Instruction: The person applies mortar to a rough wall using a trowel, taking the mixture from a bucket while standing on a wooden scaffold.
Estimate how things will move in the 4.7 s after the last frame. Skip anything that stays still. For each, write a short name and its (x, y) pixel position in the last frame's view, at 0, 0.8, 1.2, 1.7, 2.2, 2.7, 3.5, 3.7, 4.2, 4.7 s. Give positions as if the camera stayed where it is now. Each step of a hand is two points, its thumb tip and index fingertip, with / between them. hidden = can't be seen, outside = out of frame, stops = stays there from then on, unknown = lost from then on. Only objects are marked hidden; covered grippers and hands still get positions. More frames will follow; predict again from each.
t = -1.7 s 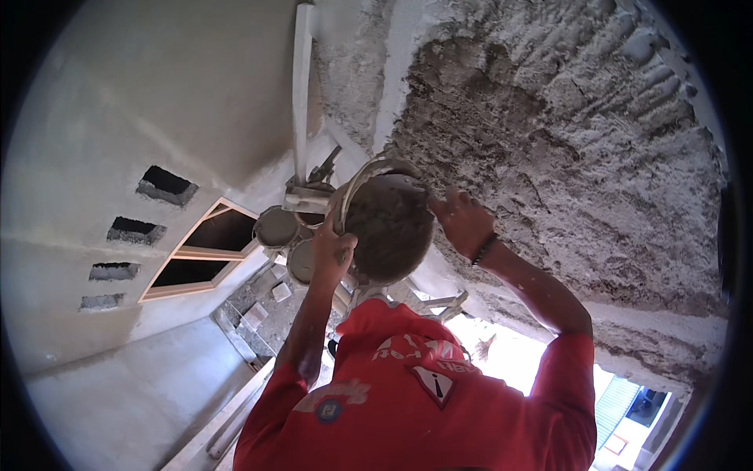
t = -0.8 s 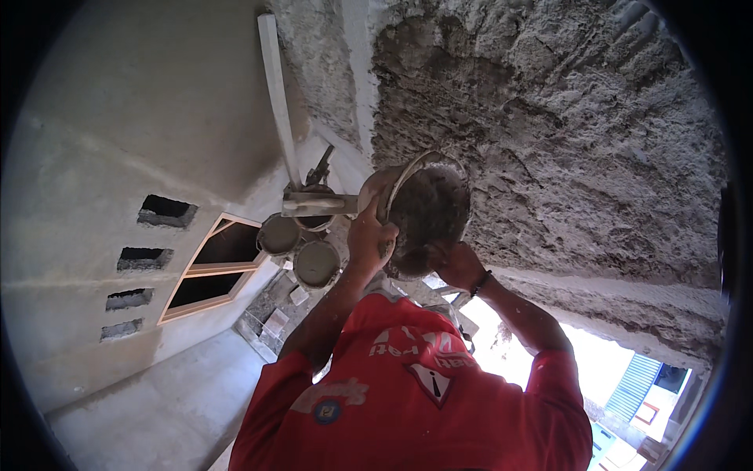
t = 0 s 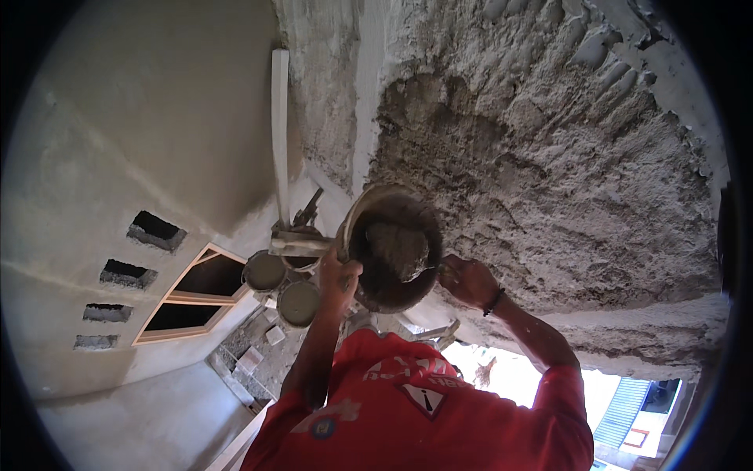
mortar-coated red bucket: (389, 250) (316, 268) (344, 256) (365, 261) (319, 284) (310, 281) (339, 277) (322, 283) (366, 259) (408, 255)
wooden-handled masonry trowel: (414, 259) (512, 29) (424, 219) (419, 165) (415, 119) (459, 104) (502, 77) (530, 55) (410, 233) (441, 256)
left hand: (356, 268)/(354, 242) (297, 286)/(289, 271) (315, 278)/(311, 270) (334, 280)/(331, 268) (292, 307)/(282, 287) (286, 304)/(279, 290) (300, 306)/(292, 295) (297, 305)/(289, 291) (334, 276)/(328, 260) (370, 258)/(373, 229)
right hand: (441, 278)/(443, 265) (540, 85)/(538, 85) (464, 241)/(459, 236) (440, 186)/(440, 180) (431, 134)/(434, 129) (488, 129)/(494, 115) (487, 93)/(487, 90) (552, 105)/(544, 96) (442, 259)/(434, 245) (471, 284)/(467, 266)

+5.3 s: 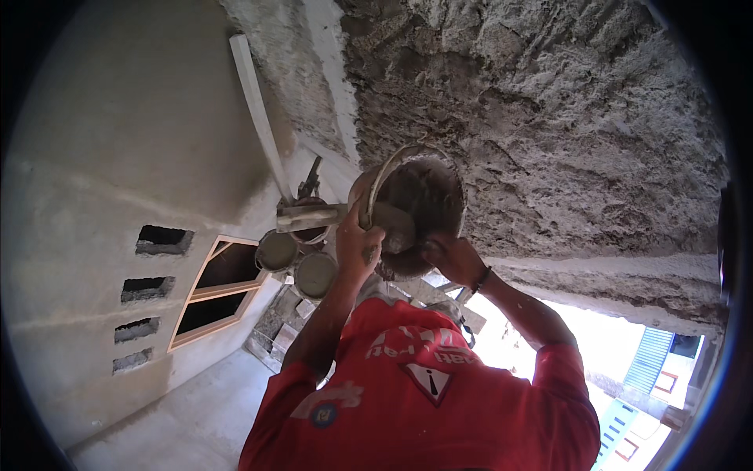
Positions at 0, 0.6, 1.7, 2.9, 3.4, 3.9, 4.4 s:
mortar-coated red bucket: (411, 211) (379, 221) (363, 239) (400, 223) (412, 220) (415, 221) (405, 217)
wooden-handled masonry trowel: (404, 234) (413, 218) (469, 216) (422, 235) (454, 220) (418, 250) (414, 226)
left hand: (377, 230)/(370, 200) (346, 252)/(345, 231) (334, 267)/(332, 265) (360, 245)/(362, 234) (370, 236)/(369, 205) (382, 240)/(376, 207) (362, 240)/(361, 209)
right hand: (426, 252)/(429, 241) (444, 238)/(447, 222) (494, 226)/(491, 219) (460, 253)/(448, 235) (478, 242)/(478, 234) (435, 265)/(436, 257) (442, 249)/(446, 239)

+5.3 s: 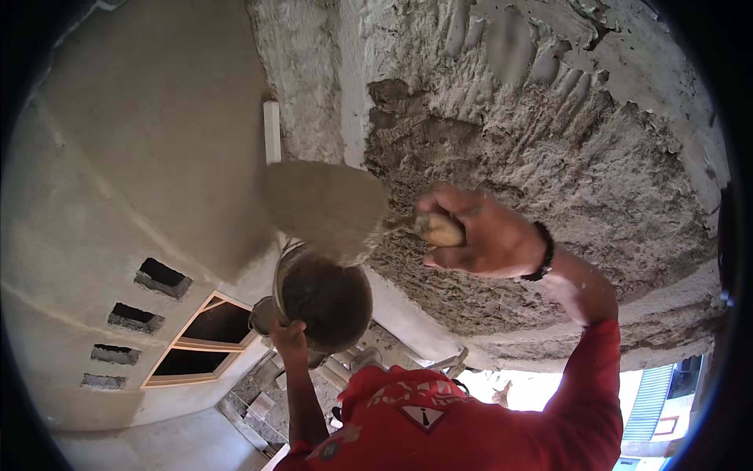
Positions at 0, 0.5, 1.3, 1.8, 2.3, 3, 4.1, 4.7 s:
mortar-coated red bucket: (322, 298) (306, 316) (334, 305) (317, 310) (326, 303) (332, 326) (408, 298) (411, 299)
wooden-handled masonry trowel: (365, 219) (482, 49) (379, 140) (444, 126) (365, 126) (511, 191) (432, 294) (446, 268)
left hand: (301, 329)/(301, 324) (283, 344)/(277, 330) (310, 330)/(300, 317) (294, 329)/(289, 322) (304, 325)/(294, 317) (310, 348)/(298, 327) (371, 306)/(373, 280) (379, 306)/(376, 279)
right hand: (426, 262)/(419, 219) (502, 88)/(500, 83) (406, 157)/(410, 145) (472, 142)/(475, 127) (445, 152)/(428, 112) (526, 199)/(520, 192) (469, 314)/(449, 293) (473, 300)/(470, 284)

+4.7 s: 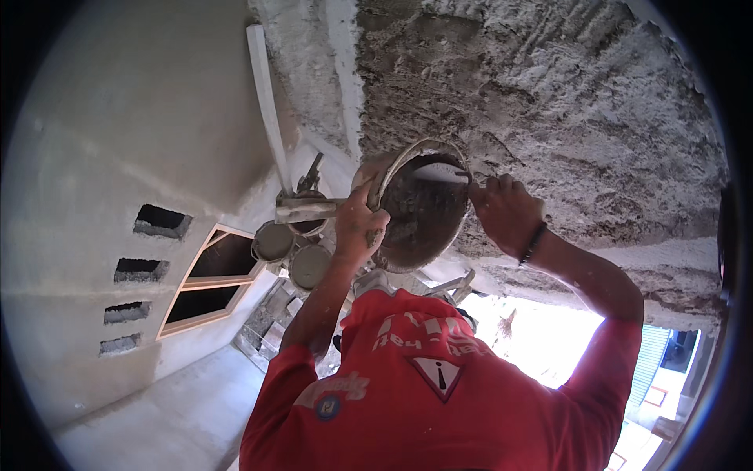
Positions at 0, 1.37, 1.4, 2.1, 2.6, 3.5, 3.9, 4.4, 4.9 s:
mortar-coated red bucket: (414, 207) (380, 206) (376, 207) (337, 238) (381, 216) (403, 199) (403, 195) (399, 199) (359, 203)
wooden-handled masonry trowel: (453, 175) (417, 202) (416, 198) (571, 44) (448, 224) (436, 181) (414, 236) (409, 210) (400, 135)
left hand: (379, 215)/(375, 185) (345, 239)/(339, 213) (341, 242)/(335, 217) (310, 269)/(300, 254) (357, 249)/(346, 227) (373, 221)/(362, 189) (386, 211)/(373, 178) (368, 224)/(359, 193) (329, 235)/(319, 217)
right hand: (484, 213)/(480, 195) (451, 234)/(453, 220) (452, 232)/(454, 215) (588, 92)/(583, 81) (482, 249)/(475, 237) (467, 214)/(463, 202) (436, 246)/(431, 242) (437, 238)/(434, 223) (469, 182)/(469, 150)

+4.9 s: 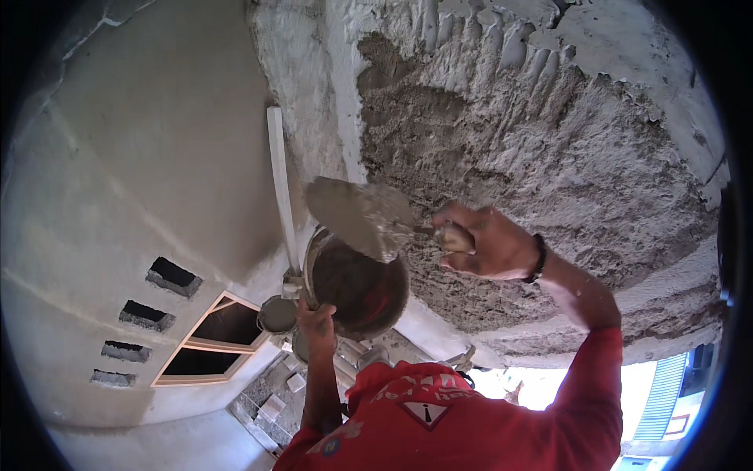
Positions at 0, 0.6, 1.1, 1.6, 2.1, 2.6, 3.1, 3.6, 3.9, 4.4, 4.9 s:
mortar-coated red bucket: (356, 283) (345, 288) (385, 276) (401, 259) (391, 243) (398, 256) (409, 260) (410, 269) (400, 274) (375, 253) (339, 250)
wooden-handled masonry trowel: (386, 226) (575, 89) (441, 289) (410, 276) (412, 240) (413, 266) (449, 260) (449, 246) (419, 283) (414, 258) (378, 286)
left hand: (329, 310)/(321, 293) (318, 315)/(310, 298) (353, 304)/(347, 288) (374, 298)/(355, 270) (354, 279)/(351, 256) (355, 269)/(358, 242) (388, 281)/(380, 252) (379, 290)/(369, 262) (370, 291)/(357, 264) (366, 276)/(354, 240) (329, 279)/(318, 239)
right hand: (442, 261)/(442, 235) (577, 139)/(568, 123) (472, 300)/(469, 292) (418, 303)/(419, 289) (423, 277)/(417, 255) (438, 286)/(437, 281) (467, 286)/(453, 266) (468, 271)/(459, 257) (449, 294)/(441, 284) (435, 263)/(425, 251) (392, 299)/(383, 288)

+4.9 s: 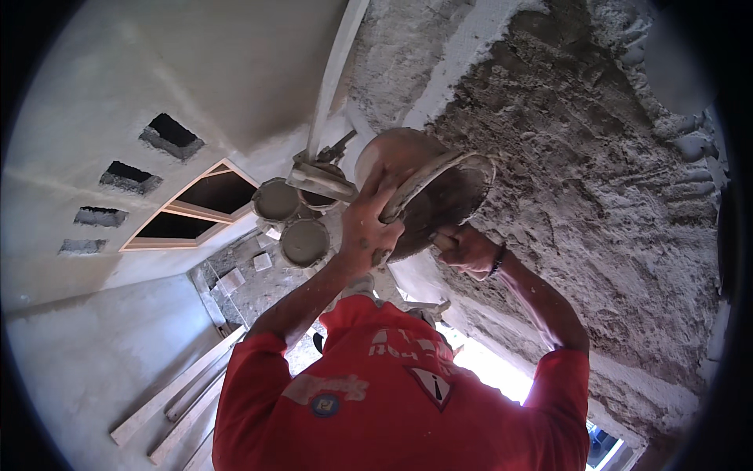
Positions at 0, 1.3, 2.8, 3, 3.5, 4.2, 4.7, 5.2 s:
mortar-coated red bucket: (424, 193) (322, 244) (364, 268) (363, 263) (361, 253) stops
wooden-handled masonry trowel: (429, 237) (462, 239) (359, 227) (329, 224) (317, 236) (313, 247) (321, 238) (366, 254)
left hand: (395, 220)/(404, 168) (308, 277)/(301, 268) (354, 285)/(344, 280) (351, 277)/(342, 270) (353, 269)/(348, 263) (353, 266)/(344, 260) (349, 267)/(343, 264) (346, 267)/(342, 264)
right hand: (440, 260)/(431, 240) (469, 276)/(471, 259) (378, 237)/(375, 233) (344, 229)/(342, 223) (326, 236)/(324, 233) (322, 246)/(323, 245) (336, 237)/(335, 237) (380, 248)/(372, 246)

